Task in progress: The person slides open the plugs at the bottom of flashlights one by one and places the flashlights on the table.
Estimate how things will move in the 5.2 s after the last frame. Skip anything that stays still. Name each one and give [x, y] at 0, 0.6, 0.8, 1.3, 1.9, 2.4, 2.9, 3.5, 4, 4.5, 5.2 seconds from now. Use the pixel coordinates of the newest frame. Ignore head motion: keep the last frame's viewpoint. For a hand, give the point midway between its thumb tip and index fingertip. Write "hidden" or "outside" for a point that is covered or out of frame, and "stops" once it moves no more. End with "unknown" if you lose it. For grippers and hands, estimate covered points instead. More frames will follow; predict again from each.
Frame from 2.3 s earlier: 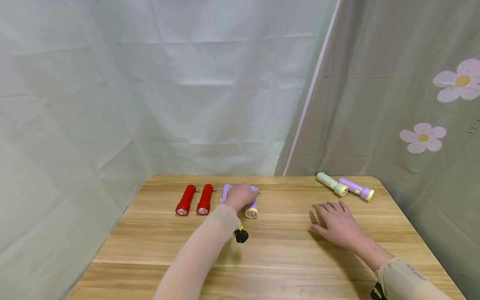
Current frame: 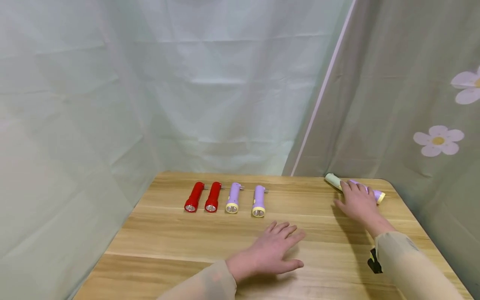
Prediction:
pale green flashlight: [338, 184] [338, 184] [338, 184] [339, 185] [344, 193] [348, 201] stops
right hand: [330, 191] [327, 190] [328, 191] [329, 192] [340, 200] [343, 210] [347, 207] [347, 203] [348, 205] [348, 207] [343, 208]

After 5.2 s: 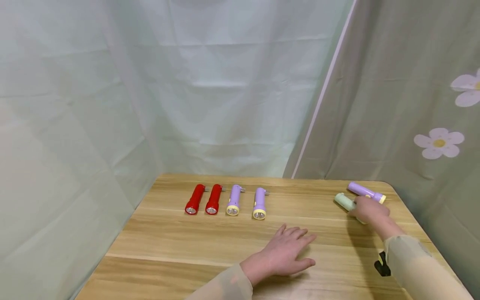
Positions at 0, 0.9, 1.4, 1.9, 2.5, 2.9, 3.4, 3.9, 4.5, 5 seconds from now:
pale green flashlight: [350, 205] [320, 206] [302, 212] [291, 210] [283, 209] stops
left hand: [308, 249] [280, 224] [269, 211] [268, 204] [268, 202] [266, 203] stops
right hand: [344, 211] [313, 209] [294, 217] [284, 216] [277, 215] [274, 216] stops

